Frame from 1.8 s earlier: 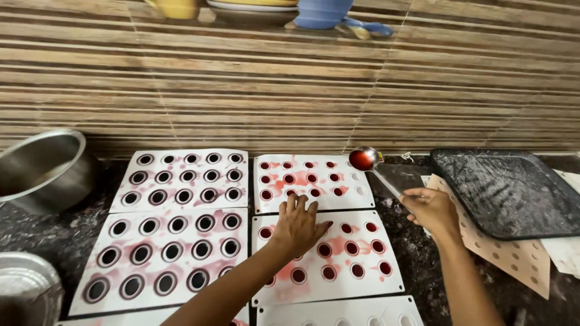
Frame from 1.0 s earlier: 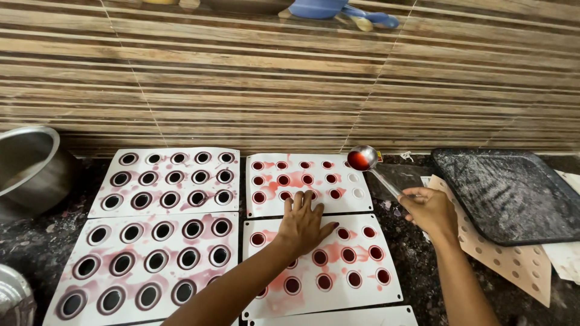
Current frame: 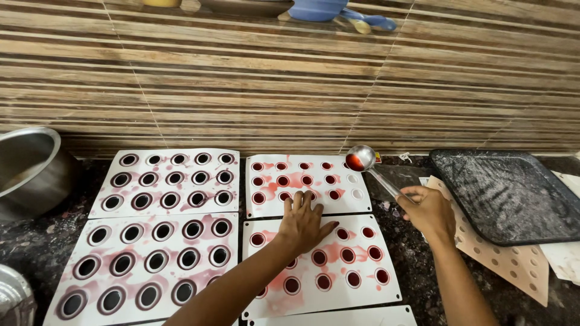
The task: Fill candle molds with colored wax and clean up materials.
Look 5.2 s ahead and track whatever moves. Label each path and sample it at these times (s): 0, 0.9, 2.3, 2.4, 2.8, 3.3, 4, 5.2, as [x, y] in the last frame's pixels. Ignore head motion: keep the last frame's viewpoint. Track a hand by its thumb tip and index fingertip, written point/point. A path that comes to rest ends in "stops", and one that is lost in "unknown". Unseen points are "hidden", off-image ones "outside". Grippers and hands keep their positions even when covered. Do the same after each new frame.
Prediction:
steel ladle: [380, 178] [386, 195] [165, 200] [53, 236] outside outside [146, 243] [384, 212]
left hand: [335, 224]/[314, 209] [328, 221]/[311, 204] outside/[77, 311] outside/[69, 317] outside/[57, 318] outside/[68, 309] outside/[139, 318] [278, 272]/[276, 252]
right hand: [399, 200]/[402, 195] [402, 220]/[406, 212] [212, 231]/[220, 207] [118, 254]/[124, 223] outside outside [186, 265]/[196, 251] [406, 233]/[409, 229]

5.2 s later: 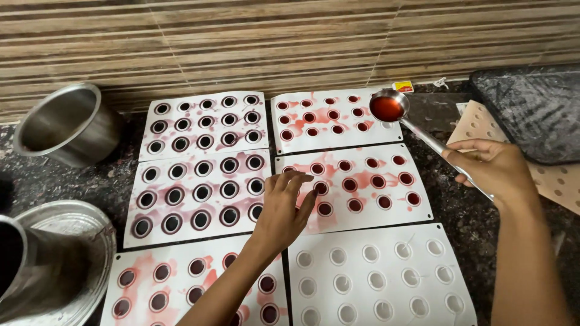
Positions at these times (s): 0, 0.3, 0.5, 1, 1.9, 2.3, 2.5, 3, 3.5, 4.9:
steel ladle: [421, 136] [423, 127] [420, 126] [418, 128] [420, 136] [419, 138] [419, 138] [419, 138] [418, 138] [417, 120]
left hand: [313, 195]/[310, 177] [313, 196]/[310, 180] [312, 197]/[308, 180] [309, 198]/[306, 180] [306, 200]/[304, 182] [309, 200]/[307, 184] [309, 200]/[308, 185] [309, 200]/[307, 184] [310, 202]/[310, 186] [309, 207]/[309, 189]
right hand: [447, 155]/[450, 151] [443, 145]/[447, 141] [439, 145]/[444, 141] [435, 147]/[443, 143] [438, 158]/[445, 154] [438, 162]/[443, 158] [438, 163]/[444, 159] [436, 164]/[443, 157] [433, 163]/[443, 154] [433, 143]/[442, 133]

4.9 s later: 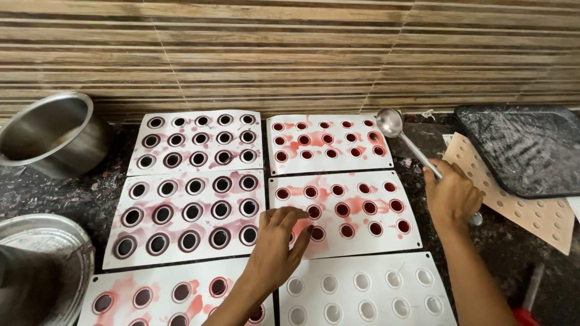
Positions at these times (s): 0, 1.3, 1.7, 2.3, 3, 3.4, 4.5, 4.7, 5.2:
steel ladle: [412, 149] [415, 154] [406, 160] [416, 154] [232, 144] [107, 183] [86, 221] [105, 230] [105, 230]
left hand: [307, 233]/[308, 215] [311, 235]/[311, 217] [306, 235]/[307, 217] [301, 236]/[298, 219] outside outside outside outside outside
right hand: [427, 172]/[436, 163] [430, 180]/[438, 173] [421, 187]/[428, 179] [439, 192]/[445, 189] [254, 180]/[262, 165] [71, 218]/[86, 188] [13, 262]/[25, 225] [13, 198]/[23, 175] [102, 145]/[84, 128]

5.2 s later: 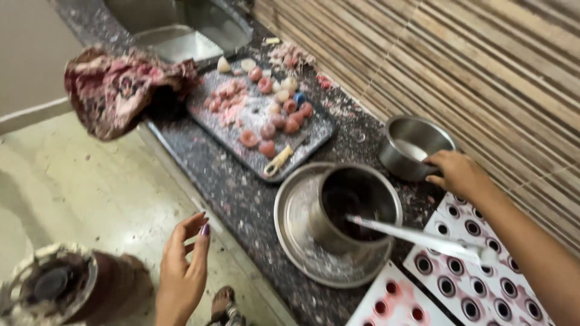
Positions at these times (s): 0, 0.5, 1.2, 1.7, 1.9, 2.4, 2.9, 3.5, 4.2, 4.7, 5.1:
steel bowl: [417, 148] [407, 137] [219, 148] [190, 131] [180, 121] [169, 84] [185, 101] [195, 111] [196, 102] [195, 97] [195, 109]
pink wax cup: [248, 139] [248, 139] [248, 139] [248, 139] hidden hidden hidden [209, 145] [217, 136] [216, 133] [217, 141]
left hand: [203, 234]/[201, 217] [201, 175]/[201, 162] [177, 152]/[183, 143] [150, 118]/[154, 111] [142, 104]/[152, 97] [129, 64]/[145, 62] [154, 82]/[166, 78] [159, 93]/[171, 87] [164, 84]/[177, 78] [162, 84]/[176, 73] [158, 94]/[173, 85]
right hand: [427, 178]/[428, 158] [411, 165]/[416, 151] [254, 183]/[245, 177] [276, 130]/[291, 120] [251, 142]/[279, 112] [235, 122]/[250, 107] [245, 88]/[253, 83] [265, 110]/[298, 99] [250, 107]/[272, 89] [219, 73]/[230, 61] [258, 95]/[285, 69]

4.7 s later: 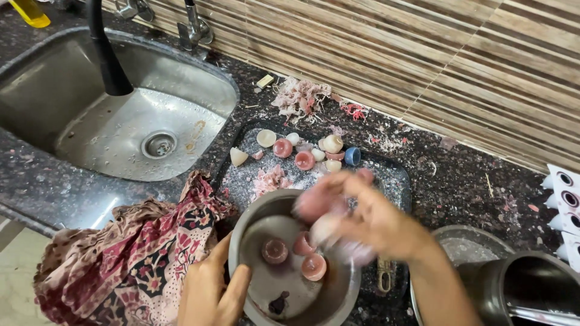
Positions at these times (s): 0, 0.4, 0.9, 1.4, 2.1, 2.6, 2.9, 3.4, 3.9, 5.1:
steel bowl: [295, 260] [287, 264] [292, 262] [292, 262] [275, 260] [276, 262] [278, 260] [283, 260] [277, 254] [265, 256]
blue wax piece: [353, 156] hidden hidden hidden [299, 286] [298, 288] [300, 288] [303, 284] [299, 280] [290, 281]
large cream wax cup: [332, 144] [332, 144] hidden hidden [279, 242] [283, 247] [286, 247] [291, 244] [286, 240] [275, 240]
small cream wax cup: [333, 166] [333, 166] [333, 166] [333, 166] [333, 166] [344, 187] [352, 206] [362, 214] [374, 224] [257, 270]
pink wax cup: [314, 267] [312, 270] [316, 270] [316, 270] [303, 258] [304, 261] [305, 261] [309, 257] [305, 255] [297, 255]
left hand: [241, 264]/[239, 229] [231, 271]/[232, 237] [236, 273]/[235, 238] [235, 271]/[237, 237] [222, 267]/[217, 233] [219, 271]/[215, 237] [221, 271]/[218, 235] [230, 263]/[227, 231] [224, 259]/[222, 231] [203, 273]/[194, 238]
right hand: [329, 226]/[317, 188] [318, 178]/[332, 129] [318, 178]/[321, 145] [318, 173]/[322, 166] [349, 229]/[374, 182] [341, 188]/[350, 172] [369, 173]/[369, 174] [350, 227]/[357, 193] [374, 204]/[362, 188] [330, 199]/[327, 176]

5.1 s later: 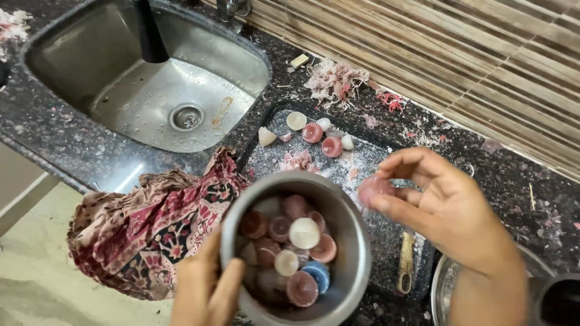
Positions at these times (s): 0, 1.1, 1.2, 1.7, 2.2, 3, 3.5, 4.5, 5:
steel bowl: [295, 249] [325, 245] [327, 244] [321, 241] [323, 246] [355, 233] [437, 179] stops
blue wax piece: [316, 275] [343, 276] [344, 275] [338, 278] [341, 283] [369, 265] [433, 212] stops
cream wax cone: [266, 137] [266, 137] [266, 137] [266, 137] [280, 141] [381, 252] [436, 195] [436, 195] hidden
cream wax cup: [296, 120] [296, 120] [296, 120] [326, 126] [320, 288] [348, 270] [416, 205] [416, 205] hidden
pink wax cup: [313, 132] [313, 132] [322, 135] [343, 135] [358, 256] [384, 230] [454, 194] stops
pink wax cup: [332, 147] [296, 283] [295, 281] [297, 283] [295, 289] [320, 265] hidden hidden hidden
small white wax piece: [324, 124] [324, 124] [334, 128] [319, 167] [300, 217] [325, 196] [408, 157] [408, 157] hidden
small white wax piece: [347, 142] [321, 258] [322, 257] [323, 261] [324, 268] [348, 243] hidden hidden hidden
large cream wax cup: [304, 233] [331, 234] [333, 235] [328, 238] [329, 242] [356, 220] [429, 179] [429, 179] hidden
small cream wax cup: [286, 263] [313, 262] [313, 262] [313, 265] [313, 272] [339, 246] hidden hidden hidden
pink wax cup: [324, 248] [349, 256] [350, 256] [349, 258] hidden hidden hidden hidden hidden
pile of pink wax scraps: [297, 163] [297, 163] [297, 163] [297, 163] [297, 163] [297, 163] [297, 163] [334, 223] [428, 144]
left hand: [233, 260]/[225, 223] [266, 252]/[266, 223] [265, 253]/[262, 223] [267, 257]/[265, 224] [267, 263]/[266, 229] [301, 231]/[299, 206] [346, 136]/[347, 135] [312, 201]/[331, 195] [425, 126]/[429, 121]
right hand: [378, 201]/[375, 174] [340, 159]/[338, 147] [326, 144]/[335, 119] [321, 137]/[316, 126] [279, 155]/[278, 130] [413, 228]/[411, 211] [468, 175]/[474, 169] [345, 197]/[332, 191] [460, 130]/[446, 122]

